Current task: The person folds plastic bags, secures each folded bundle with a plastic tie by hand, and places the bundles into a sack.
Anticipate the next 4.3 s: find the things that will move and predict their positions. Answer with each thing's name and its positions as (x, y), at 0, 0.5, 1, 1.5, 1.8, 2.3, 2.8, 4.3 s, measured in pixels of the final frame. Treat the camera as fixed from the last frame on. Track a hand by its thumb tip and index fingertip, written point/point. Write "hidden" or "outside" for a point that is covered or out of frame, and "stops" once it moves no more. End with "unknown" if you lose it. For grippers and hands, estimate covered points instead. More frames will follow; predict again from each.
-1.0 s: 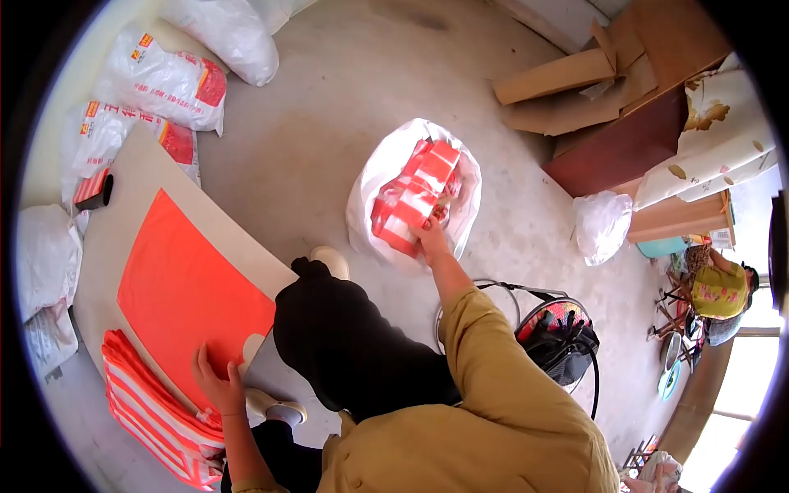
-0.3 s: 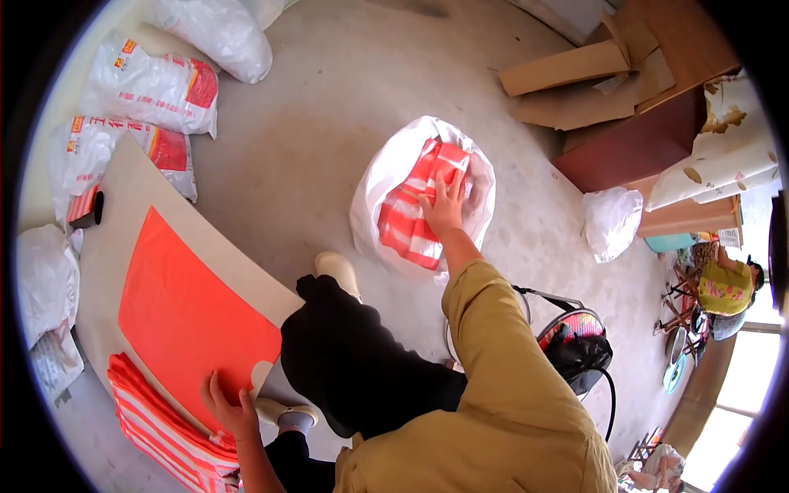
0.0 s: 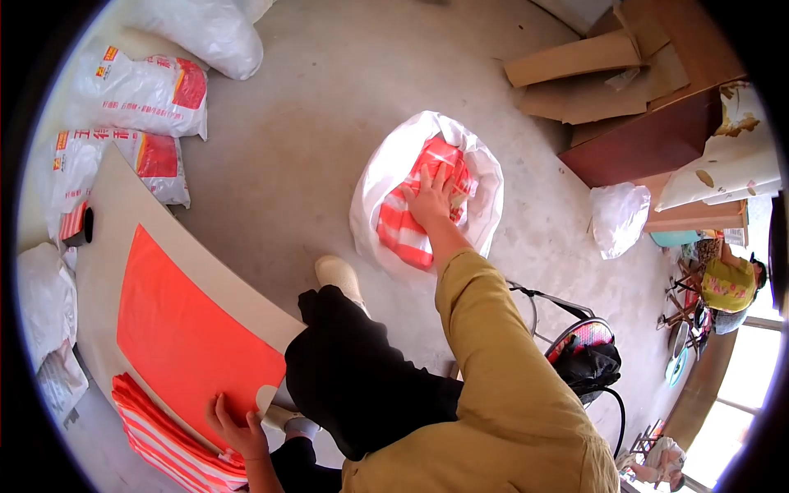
left hand: (248, 408)/(219, 395) (249, 409)/(218, 398) (251, 410)/(220, 398) (251, 409)/(220, 397) (250, 407)/(221, 395) (254, 406)/(224, 399) (335, 452)/(303, 438) (369, 447)/(358, 437)
right hand: (404, 189)/(427, 166) (402, 179)/(414, 152) (410, 177)/(416, 159) (386, 241)/(380, 227) (386, 243)/(381, 231) (405, 210)/(400, 201) (225, 411)/(205, 398) outside/(257, 489)

